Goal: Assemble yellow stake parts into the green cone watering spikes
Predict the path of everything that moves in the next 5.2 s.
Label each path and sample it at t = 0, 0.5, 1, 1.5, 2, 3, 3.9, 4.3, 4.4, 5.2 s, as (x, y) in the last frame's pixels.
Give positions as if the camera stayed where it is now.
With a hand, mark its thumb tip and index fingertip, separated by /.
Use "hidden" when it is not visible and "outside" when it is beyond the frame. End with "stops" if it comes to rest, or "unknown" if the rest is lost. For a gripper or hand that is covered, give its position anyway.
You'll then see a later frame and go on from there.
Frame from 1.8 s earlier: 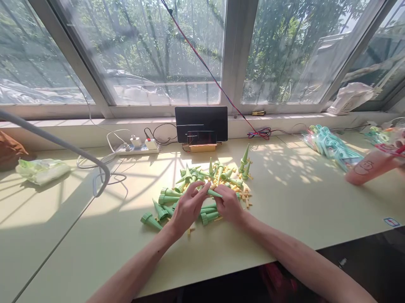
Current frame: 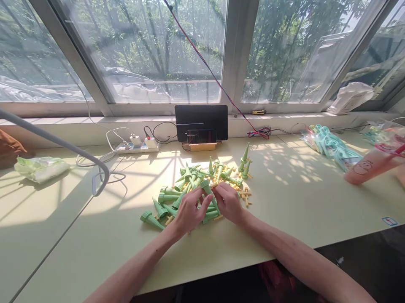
green cone watering spike: (208, 190) (205, 189) (207, 190) (204, 188) (204, 187) (205, 192) (204, 188) (205, 191) (205, 191) (201, 199)
left hand: (210, 196)/(207, 202) (209, 196)/(205, 202) (203, 193)/(207, 195) (204, 192)/(207, 189) (204, 190)/(203, 179) (208, 187)/(207, 184) (206, 192)/(206, 181) (208, 190)/(206, 182) (208, 189)/(206, 181) (208, 186)/(214, 184)
right hand: (215, 189)/(218, 201) (214, 190)/(218, 201) (214, 191)/(217, 203) (213, 190)/(216, 201) (212, 192)/(216, 203) (213, 191)/(215, 202) (212, 193)/(217, 204) (212, 193)/(217, 205) (211, 192)/(216, 204) (210, 194)/(209, 185)

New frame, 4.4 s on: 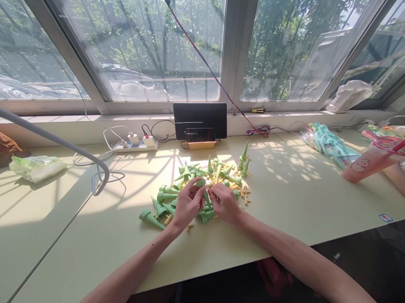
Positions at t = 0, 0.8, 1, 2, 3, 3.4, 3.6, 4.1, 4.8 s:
green cone watering spike: (204, 189) (201, 197) (200, 198) (201, 199) (198, 184) (199, 184) (200, 185) (202, 187) (201, 191)
small yellow stake part: (208, 187) (211, 186) (211, 187) (211, 189) (214, 180) stops
left hand: (207, 187)/(205, 180) (207, 185)/(213, 182) (207, 186)/(215, 186) (209, 187)/(216, 186) (201, 182)/(201, 175) (203, 185)/(202, 176) (204, 187)/(203, 178) stops
right hand: (211, 191)/(215, 202) (209, 193)/(208, 183) (211, 192)/(207, 187) (211, 193)/(209, 195) (216, 181)/(214, 181) stops

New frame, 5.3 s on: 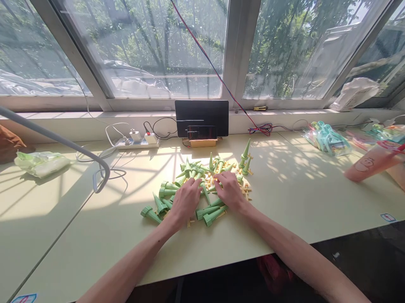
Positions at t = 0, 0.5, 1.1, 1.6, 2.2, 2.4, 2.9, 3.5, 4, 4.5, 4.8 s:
small yellow stake part: hidden hidden hidden hidden hidden hidden (212, 178) (206, 182) (205, 184) (207, 180) (208, 177)
left hand: (201, 187)/(202, 183) (205, 188)/(206, 188) (206, 188)/(207, 190) (206, 188)/(207, 191) (206, 188)/(207, 192) (206, 189)/(207, 192) (205, 188)/(207, 189) (205, 187)/(209, 184) (203, 186)/(206, 189) stops
right hand: (216, 181)/(213, 180) (213, 181)/(212, 185) (214, 182)/(215, 186) (213, 180)/(211, 183) (213, 180)/(210, 184) (213, 181)/(210, 185) (212, 179)/(210, 182) (209, 185)/(205, 185) (207, 188)/(205, 187) (211, 183)/(208, 182) (213, 181)/(209, 181)

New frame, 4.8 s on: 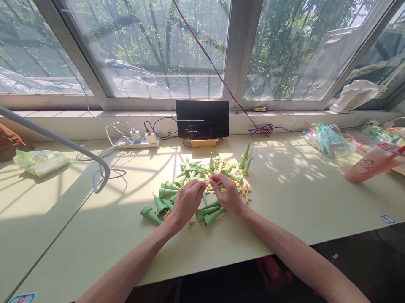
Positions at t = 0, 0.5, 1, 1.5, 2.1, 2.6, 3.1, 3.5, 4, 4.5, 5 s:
green cone watering spike: (204, 197) (204, 197) (203, 189) (203, 188) (204, 187) (201, 184) (198, 180) (199, 181) (201, 183) stops
left hand: (205, 186)/(206, 188) (204, 187)/(204, 180) (204, 188)/(203, 187) (204, 190)/(206, 179) (205, 192)/(205, 179) (203, 187)/(204, 180) (200, 180)/(198, 173) (202, 180)/(198, 173) stops

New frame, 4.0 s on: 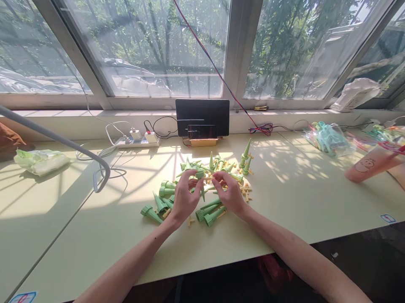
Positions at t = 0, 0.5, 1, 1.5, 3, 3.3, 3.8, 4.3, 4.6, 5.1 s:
right hand: (214, 180)/(212, 179) (212, 182)/(210, 179) (212, 182)/(210, 180) (212, 181)/(210, 182) (212, 181)/(211, 183) (212, 181)/(212, 186) (214, 179)/(219, 191) (215, 179)/(218, 192) (211, 183)/(210, 181) (212, 181)/(211, 187)

